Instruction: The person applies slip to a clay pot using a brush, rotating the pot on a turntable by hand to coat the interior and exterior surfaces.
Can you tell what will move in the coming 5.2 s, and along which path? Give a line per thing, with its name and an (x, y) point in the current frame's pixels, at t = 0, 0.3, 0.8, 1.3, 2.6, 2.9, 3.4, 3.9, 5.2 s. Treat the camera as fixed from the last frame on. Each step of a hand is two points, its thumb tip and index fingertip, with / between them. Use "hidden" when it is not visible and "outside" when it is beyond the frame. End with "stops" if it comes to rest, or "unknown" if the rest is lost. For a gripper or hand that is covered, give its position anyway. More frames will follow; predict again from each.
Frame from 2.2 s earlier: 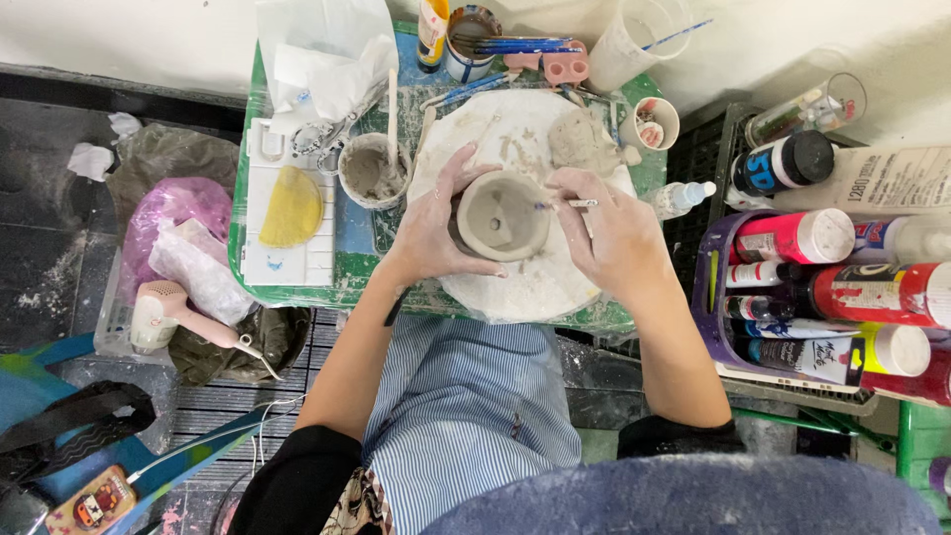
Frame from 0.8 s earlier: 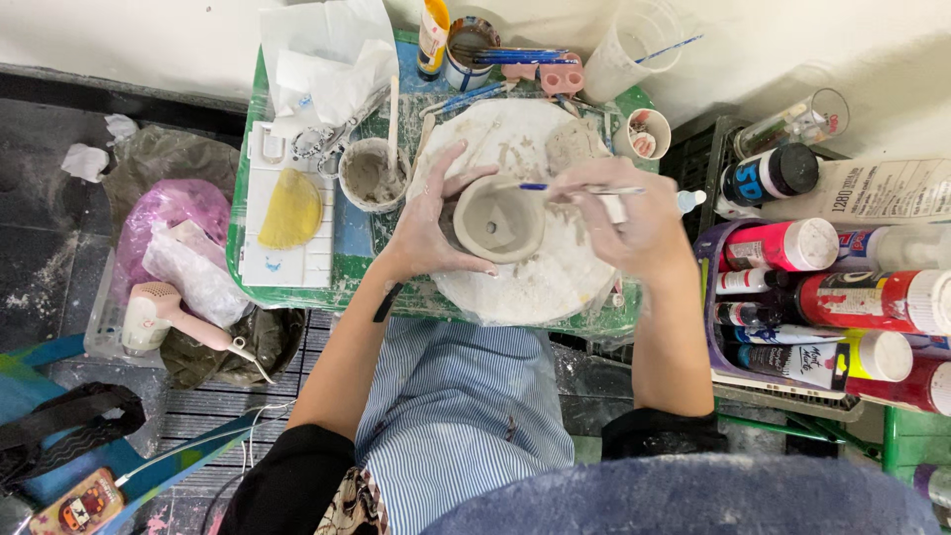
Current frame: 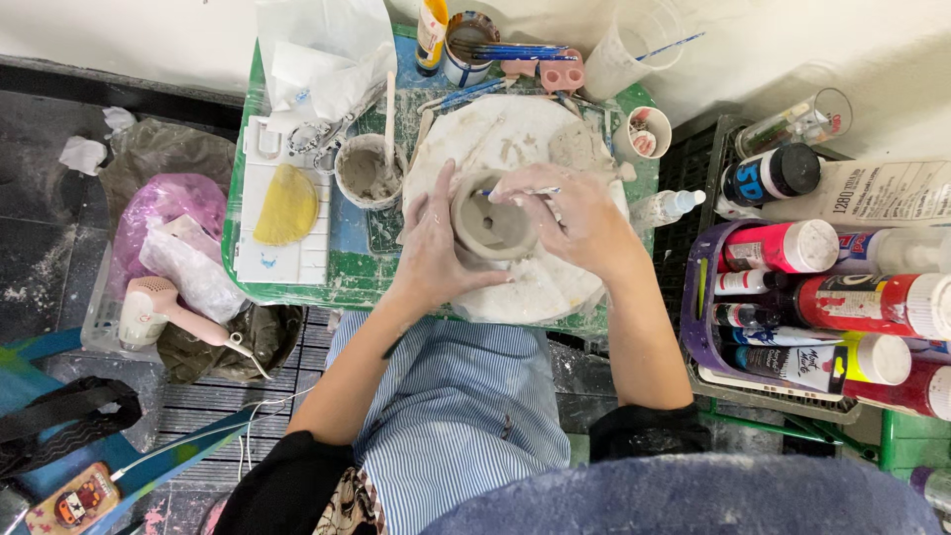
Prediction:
blue and white paintbrush: (520, 192) (539, 191) (532, 175) (522, 172) (515, 168) (560, 139) (541, 149) (406, 162) (541, 148)
small grey clay pot: (495, 215) (495, 206) (492, 202) (489, 200) (483, 188) (487, 182) (489, 181) (490, 172) (490, 172)
lump of grey clay: (580, 150) hidden hidden hidden hidden (557, 238) (551, 249) (519, 292) (519, 292)
left hand: (508, 286)/(443, 164) (509, 278)/(435, 157) (519, 262)/(434, 157) (514, 261)/(440, 154) (487, 242)/(425, 125) (498, 260)/(433, 178) (497, 275)/(429, 169) (411, 256)/(391, 232) (475, 272)/(457, 220)
right hand: (521, 197)/(505, 191) (542, 190)/(528, 176) (535, 175)/(522, 161) (530, 171)/(520, 157) (522, 167)/(513, 156) (564, 134)/(564, 121) (552, 141)/(546, 132) (409, 157)/(418, 146) (548, 143)/(543, 123)

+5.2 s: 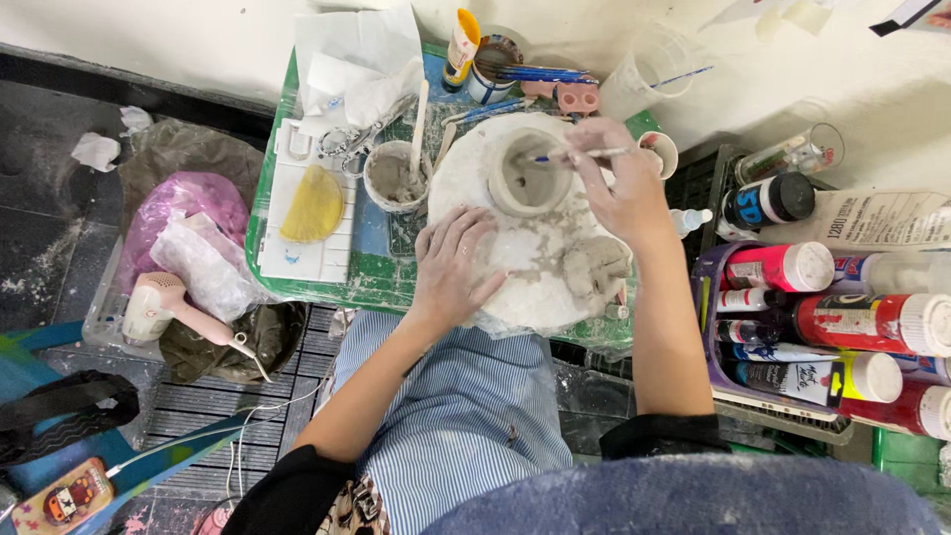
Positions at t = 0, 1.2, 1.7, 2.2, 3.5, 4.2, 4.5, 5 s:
blue and white paintbrush: (576, 155) (579, 144) (564, 131) (580, 128) (617, 134) (625, 149) (648, 129) (626, 140)
small grey clay pot: (530, 171) (530, 171) (530, 171) (530, 171) (561, 175) stops
lump of grey clay: (594, 269) (594, 269) (594, 269) (594, 269) (522, 291) (509, 286) stops
left hand: (503, 273)/(488, 221) (497, 268)/(483, 213) (494, 268)/(478, 207) (492, 268)/(477, 206) (468, 231)/(461, 193) (463, 217)/(453, 168) stops
right hand: (583, 151)/(580, 131) (590, 131)/(583, 116) (574, 124)/(564, 116) (581, 125)/(572, 117) (624, 125)/(616, 116) (634, 137)/(625, 129) (643, 122)/(636, 112) (633, 119)/(634, 104)

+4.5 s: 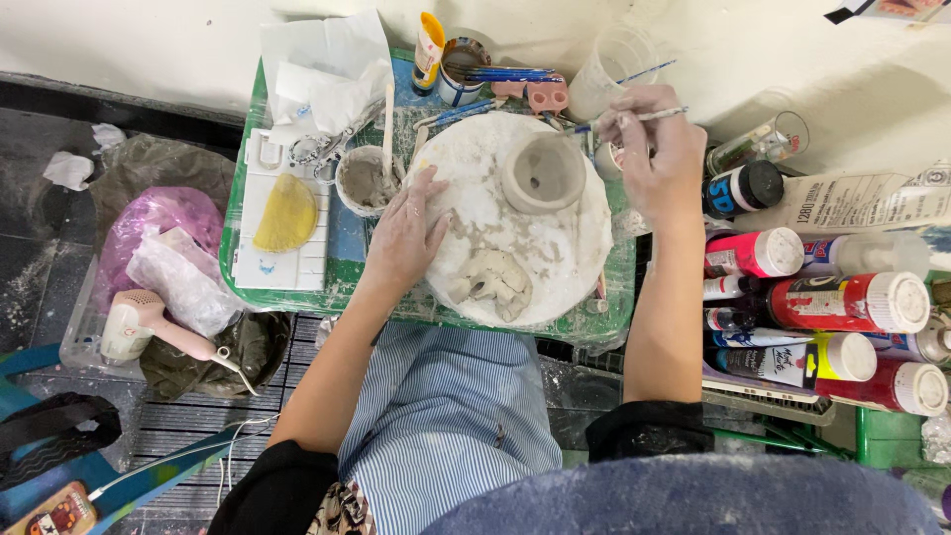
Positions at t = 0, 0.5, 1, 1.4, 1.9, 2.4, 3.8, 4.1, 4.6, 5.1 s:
blue and white paintbrush: (624, 120) (603, 132) (589, 132) (589, 133) (586, 136) (583, 133) (612, 146) (647, 158) (452, 164) (404, 168)
small grey clay pot: (544, 172) (544, 172) (544, 172) (544, 172) (544, 172) (544, 172) (562, 179) (568, 190) (573, 219) (574, 220)
lump of grey clay: (492, 282) (492, 282) (492, 282) (492, 282) (492, 282) (492, 282) (465, 265) (457, 255) (444, 216) (447, 199)
left hand: (447, 218)/(428, 165) (446, 220)/(430, 165) (448, 219)/(430, 166) (447, 220)/(431, 166) (447, 219)/(434, 169) (446, 217)/(434, 167) (416, 231)/(427, 196) (424, 229)/(418, 181) (419, 260)/(395, 234) (371, 239)/(350, 224)
right hand: (618, 114)/(611, 104) (609, 111)/(609, 97) (599, 115)/(596, 103) (599, 116)/(595, 107) (598, 121)/(593, 113) (593, 119)/(587, 110) (631, 131)/(628, 122) (674, 141)/(671, 132) (467, 159)/(465, 151) (391, 174)/(408, 169)

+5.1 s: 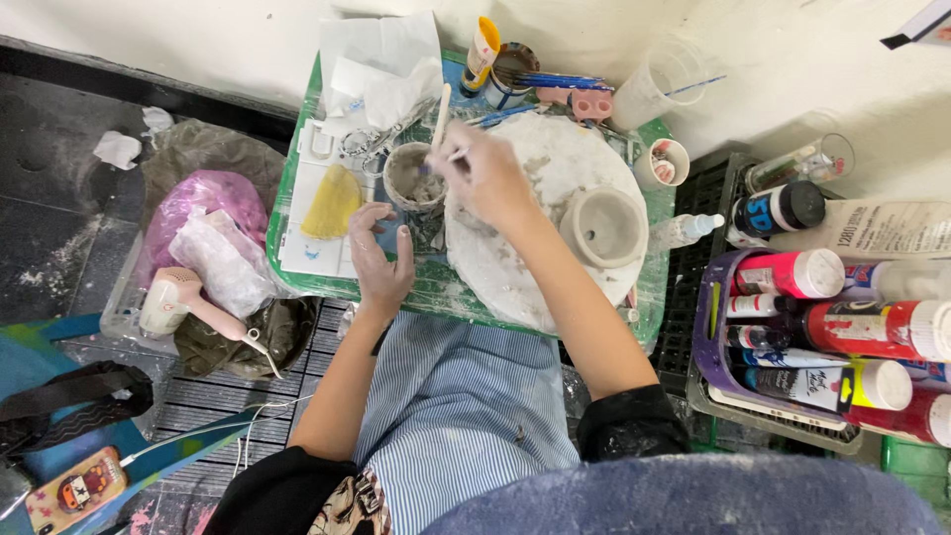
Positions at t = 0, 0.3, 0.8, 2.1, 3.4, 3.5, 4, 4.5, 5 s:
blue and white paintbrush: (443, 160) (461, 152) (706, 226) (649, 178) (644, 190) (645, 185) (648, 178) (647, 180) (636, 199)
lump of grey clay: (473, 205) (473, 205) (473, 205) (473, 205) (473, 205) (473, 205) (477, 175) (483, 168) (498, 149)
left hand: (404, 228)/(386, 212) (420, 234)/(411, 220) (523, 291)/(526, 271) (524, 289)/(523, 271) (520, 288)/(520, 270) (519, 288)/(518, 268) (511, 272)/(506, 256) (502, 260)/(499, 247) (488, 230)/(482, 198)
right hand: (429, 166)/(446, 162) (459, 152)/(476, 152) (710, 218)/(736, 215) (642, 175)/(655, 165) (636, 189)/(645, 183) (639, 184)/(648, 177) (637, 180)/(648, 173) (642, 183)/(650, 175) (629, 197)/(639, 190)

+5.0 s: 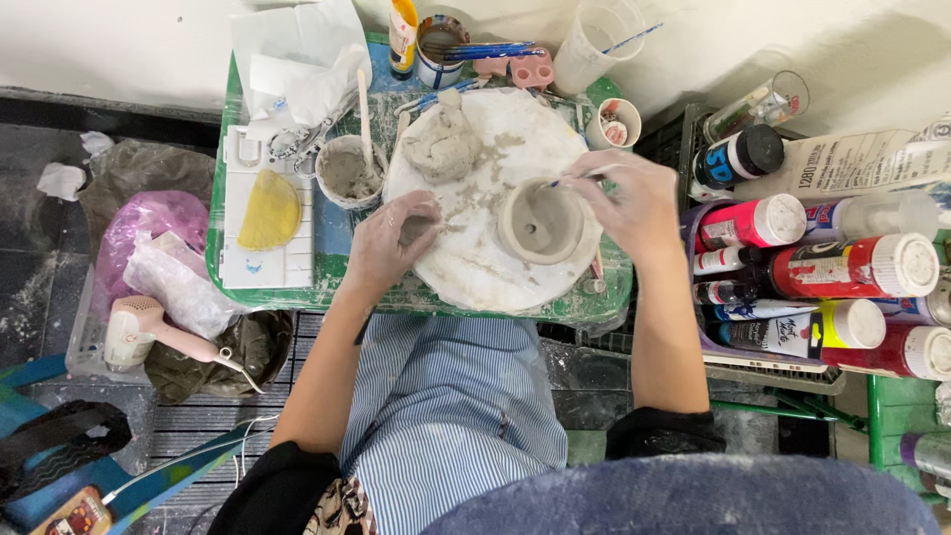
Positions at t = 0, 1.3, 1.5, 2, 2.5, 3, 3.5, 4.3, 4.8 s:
blue and white paintbrush: (580, 180) (553, 195) (588, 176) (607, 161) (579, 173) (636, 157) (556, 205) (559, 199) (529, 191)
small grey clay pot: (539, 221) (526, 231) (521, 230) (515, 231) (510, 230) (508, 231) (505, 230) (487, 227) (480, 221)
lump of grey clay: (441, 141) (467, 127) (466, 126) (476, 122) (490, 122) (502, 125) (498, 123) (529, 136) (535, 138)
left hand: (438, 229)/(426, 197) (418, 188)/(427, 168) (424, 187)/(425, 159) (432, 191)/(427, 154) (425, 182)/(437, 146) (427, 173)/(439, 140) (476, 273)/(462, 188) (439, 224)/(454, 164) (423, 200)/(450, 148)
right hand: (572, 178)/(581, 170) (540, 200)/(552, 187) (559, 184)/(571, 175) (574, 171)/(582, 163) (559, 181)/(566, 170) (625, 146)/(647, 139) (551, 210)/(553, 199) (544, 203)/(542, 192) (522, 193)/(520, 183)

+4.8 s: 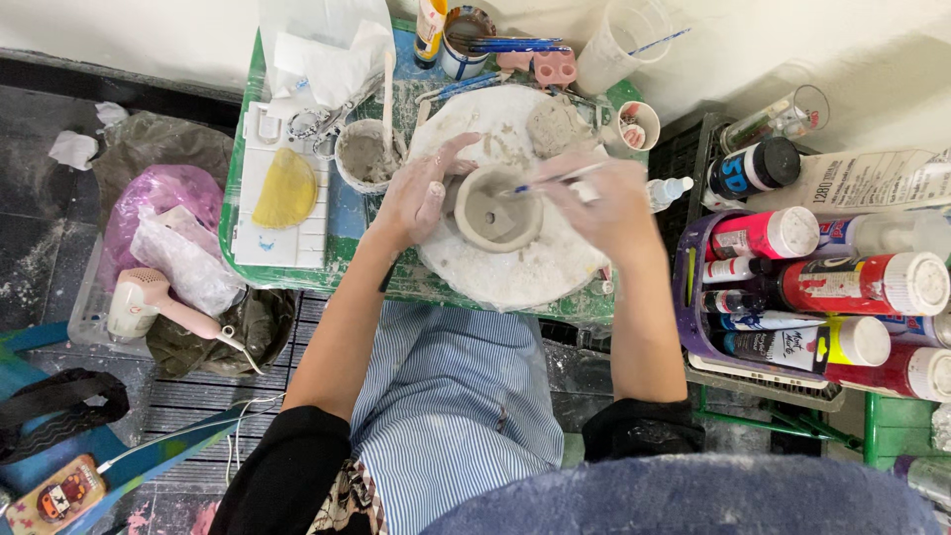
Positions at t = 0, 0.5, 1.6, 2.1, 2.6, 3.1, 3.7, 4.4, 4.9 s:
blue and white paintbrush: (550, 181) (527, 184) (558, 159) (575, 154) (611, 160) (634, 197) (637, 251) (640, 294) (633, 245)
small grey clay pot: (498, 208) (498, 207) (503, 208) (505, 208) (507, 208) (511, 209) (518, 214) (528, 217) (528, 218)
lump of grey clay: (560, 128) (554, 121) (554, 121) (554, 121) (554, 121) (555, 116) (532, 109) (524, 109) (524, 109)
left hand: (443, 183)/(472, 133) (448, 187)/(472, 135) (453, 189)/(474, 145) (480, 218)/(476, 155) (480, 216)/(477, 155) (490, 220)/(479, 156) (502, 230)/(471, 169) (507, 245)/(481, 182) (508, 251)/(479, 181)
right hand: (542, 182)/(541, 172) (525, 185)/(522, 178) (553, 161)/(550, 152) (570, 147)/(593, 138) (611, 149)/(635, 146) (639, 186)/(661, 190) (636, 241)/(659, 246) (631, 278)/(654, 288) (622, 236)/(644, 241)

